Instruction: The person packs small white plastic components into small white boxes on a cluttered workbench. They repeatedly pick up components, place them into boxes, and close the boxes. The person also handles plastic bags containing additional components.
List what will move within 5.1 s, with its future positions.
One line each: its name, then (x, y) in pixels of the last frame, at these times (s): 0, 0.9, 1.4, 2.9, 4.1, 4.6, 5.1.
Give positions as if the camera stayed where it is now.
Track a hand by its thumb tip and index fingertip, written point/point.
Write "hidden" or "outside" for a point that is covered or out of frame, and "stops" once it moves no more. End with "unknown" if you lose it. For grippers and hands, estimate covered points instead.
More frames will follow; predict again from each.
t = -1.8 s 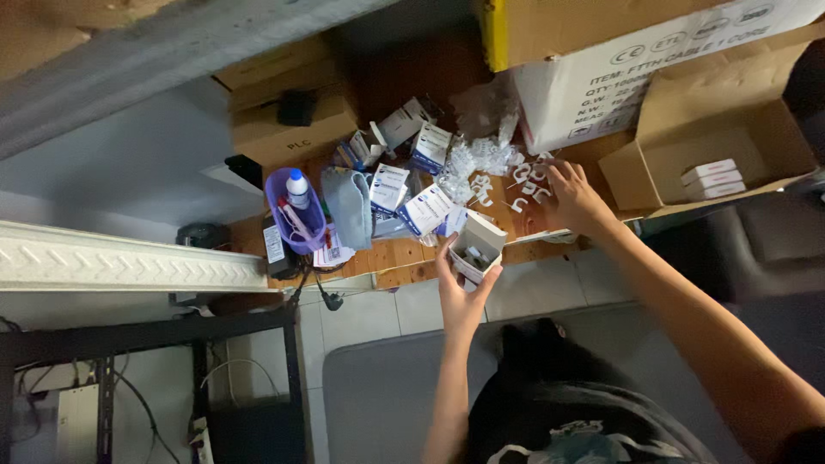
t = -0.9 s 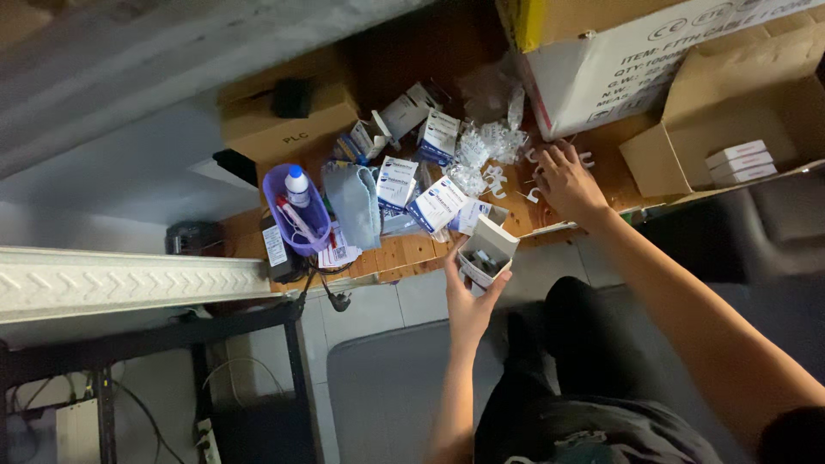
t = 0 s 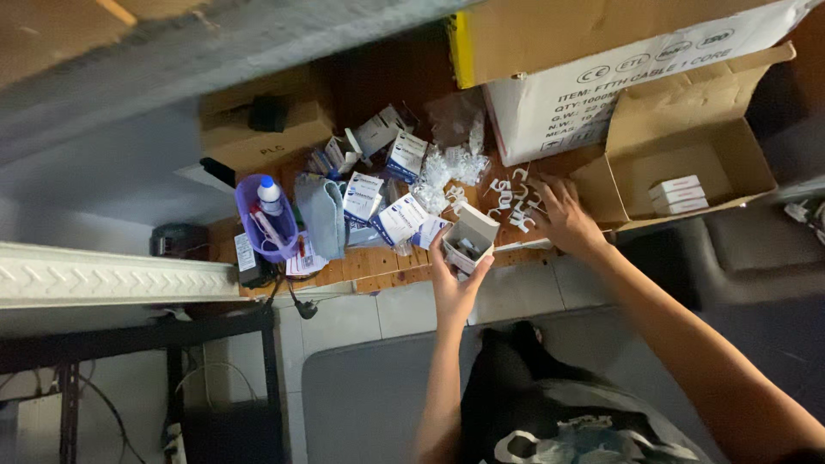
small open white box: (468, 241) (445, 248) (431, 260) (471, 245) (452, 252) (431, 248) (436, 254)
white plastic cable clip: hidden hidden hidden (522, 216) (537, 202) (524, 175) (438, 255)
left hand: (489, 258)/(451, 228) (466, 266)/(427, 237) (449, 277)/(411, 246) (493, 261)/(451, 230) (471, 271)/(434, 236) (445, 271)/(414, 229) (459, 275)/(421, 231)
right hand: (529, 215)/(531, 179) (486, 189)/(489, 172) (484, 167)/(485, 140) (536, 237)/(527, 223) (548, 204)/(547, 194) (532, 183)/(535, 171) (434, 258)/(434, 242)

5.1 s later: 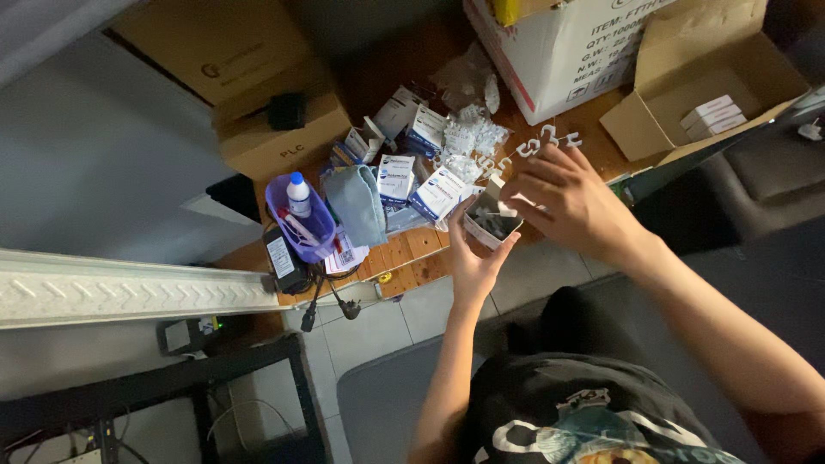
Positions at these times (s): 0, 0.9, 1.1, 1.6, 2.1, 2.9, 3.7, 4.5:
small open white box: (491, 218) (563, 214) (526, 227) (487, 245) (478, 240) (528, 220) (548, 234) (526, 245)
white plastic cable clip: hidden (563, 158) (563, 158) (563, 158) (573, 160) (567, 184) hidden hidden
left hand: (519, 234)/(470, 198) (586, 238)/(539, 203) (553, 245)/(502, 216) (511, 259)/(464, 234) (500, 258)/(457, 229) (552, 237)/(504, 204) (579, 243)/(521, 228) (555, 254)/(499, 238)
right hand: (507, 208)/(505, 191) (635, 214)/(629, 191) (627, 185)/(619, 167) (561, 176)/(565, 164) (577, 176)/(581, 173) (587, 189)/(576, 179) (609, 164)/(598, 154) (580, 174)/(569, 163)

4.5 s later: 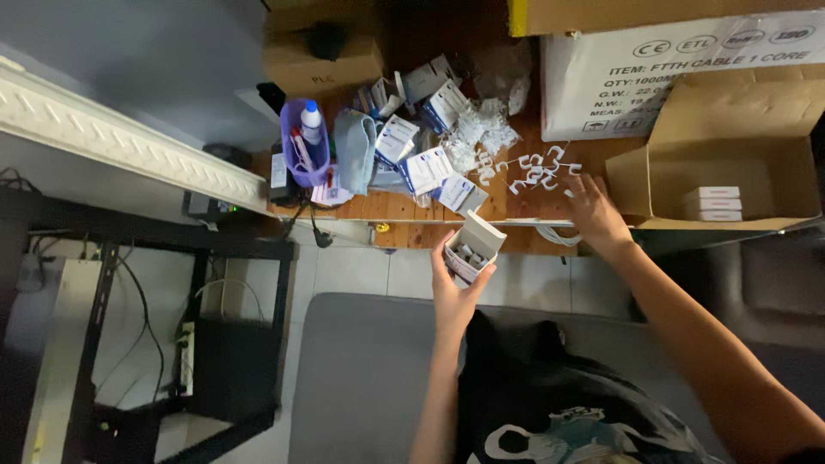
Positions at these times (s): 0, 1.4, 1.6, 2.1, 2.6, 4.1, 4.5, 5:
small open white box: (472, 250) (455, 230) (444, 229) (446, 229) (448, 240) (439, 229) (425, 203) (437, 219)
left hand: (492, 268)/(453, 234) (462, 257)/(444, 207) (451, 255)/(434, 209) (460, 251)/(431, 212) (464, 260)/(431, 223) (449, 252)/(429, 205) (442, 229)/(405, 190) (463, 237)/(414, 208)
right hand: (573, 209)/(567, 194) (509, 220)/(504, 203) (580, 197)/(575, 182) (567, 186)/(567, 156) (565, 182)/(564, 169) (500, 223)/(502, 200) (570, 205)/(567, 190) (554, 203)/(548, 186)

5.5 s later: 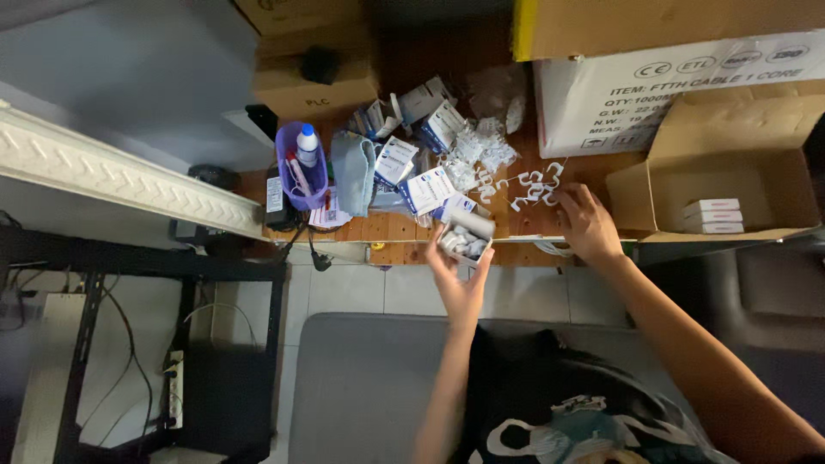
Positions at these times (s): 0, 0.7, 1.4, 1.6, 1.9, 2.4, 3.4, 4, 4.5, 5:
small open white box: (465, 238) (457, 245) (447, 256) (457, 254) (502, 239) (737, 260) outside (660, 247) (447, 229) (407, 239)
white plastic cable clip: (550, 197) (563, 218) (531, 223) (489, 244) (517, 241) outside outside hidden hidden hidden
left hand: (490, 251)/(441, 226) (480, 260)/(436, 226) (462, 278)/(430, 236) (471, 277)/(442, 233) (515, 269)/(493, 213) (724, 300)/(749, 220) outside (665, 285)/(656, 211) (459, 254)/(432, 208) (419, 263)/(396, 221)
right hand: (562, 212)/(554, 196) (567, 225)/(568, 213) (539, 240)/(539, 227) (508, 263)/(501, 247) (532, 264)/(525, 242) outside outside (801, 265)/outside (562, 213)/(565, 198) (504, 206)/(507, 188)

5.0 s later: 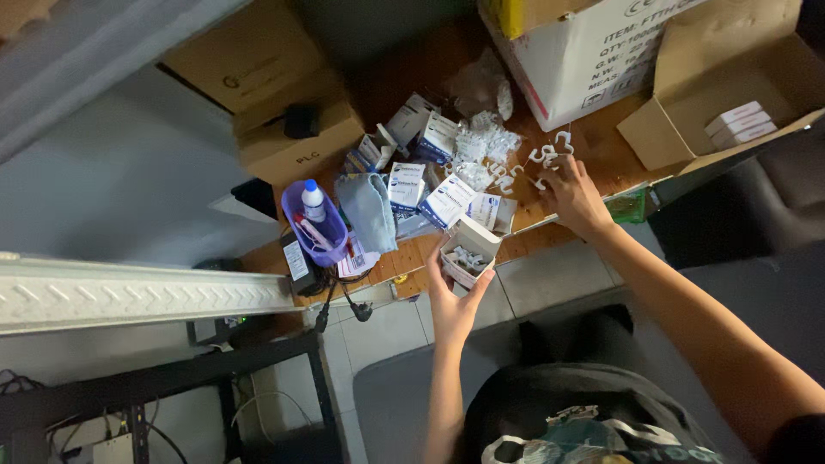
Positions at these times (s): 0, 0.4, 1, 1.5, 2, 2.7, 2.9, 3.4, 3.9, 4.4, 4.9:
small open white box: (468, 253) (478, 249) (558, 190) (635, 178) (640, 187) (497, 245) (485, 249) (483, 246) (537, 233) (613, 216) (661, 215)
white plastic cable clip: (552, 164) (554, 161) (658, 124) (745, 137) hidden hidden hidden hidden hidden hidden hidden
white plastic cable clip: (563, 139) (563, 139) (563, 139) (563, 139) (563, 139) (563, 139) (569, 136) (602, 137) (635, 177) outside (696, 219)
left hand: (490, 273)/(448, 238) (501, 268)/(456, 235) (581, 210)/(529, 173) (667, 196)/(606, 156) (677, 204)/(608, 168) (526, 255)/(473, 237) (512, 260)/(462, 241) (506, 262)/(458, 236) (562, 253)/(517, 215) (642, 238)/(584, 198) (698, 238)/(627, 200)
right hand: (542, 192)/(540, 172) (556, 174)/(558, 154) (637, 153)/(643, 110) (710, 162)/(703, 121) (707, 175)/(693, 139) (585, 154)/(572, 131) (587, 156)/(561, 137) (604, 146)/(600, 134) (635, 180)/(634, 171) (765, 186)/(814, 124) (777, 186)/(771, 156)

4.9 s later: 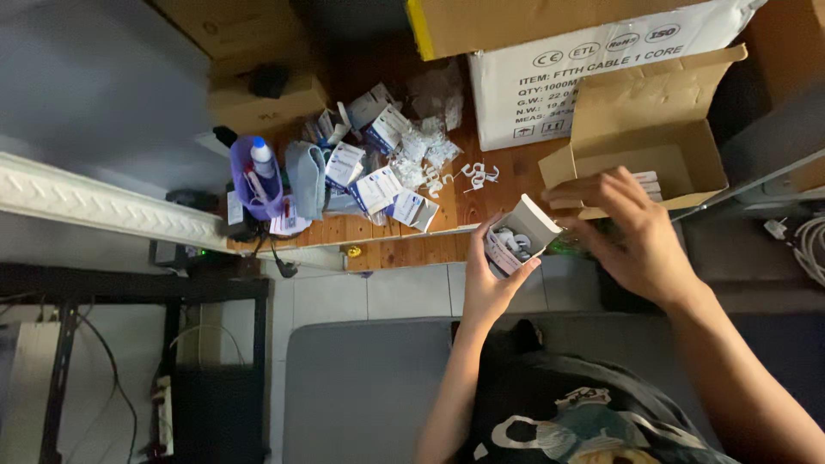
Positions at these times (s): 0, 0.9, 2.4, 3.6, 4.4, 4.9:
small open white box: (518, 236) (442, 227) (413, 221) (508, 239) (473, 245) (399, 228)
white plastic cable clip: (491, 174) (491, 174) (455, 182) hidden hidden hidden
left hand: (539, 261)/(498, 217) (468, 239)/(425, 219) (427, 240)/(400, 201) (530, 261)/(484, 220) (500, 257)/(448, 222) (430, 237)/(405, 213)
right hand: (565, 224)/(558, 197) (545, 202)/(532, 191) (466, 211)/(468, 192) (543, 254)/(510, 231) (499, 266)/(469, 244) (464, 216)/(454, 201)

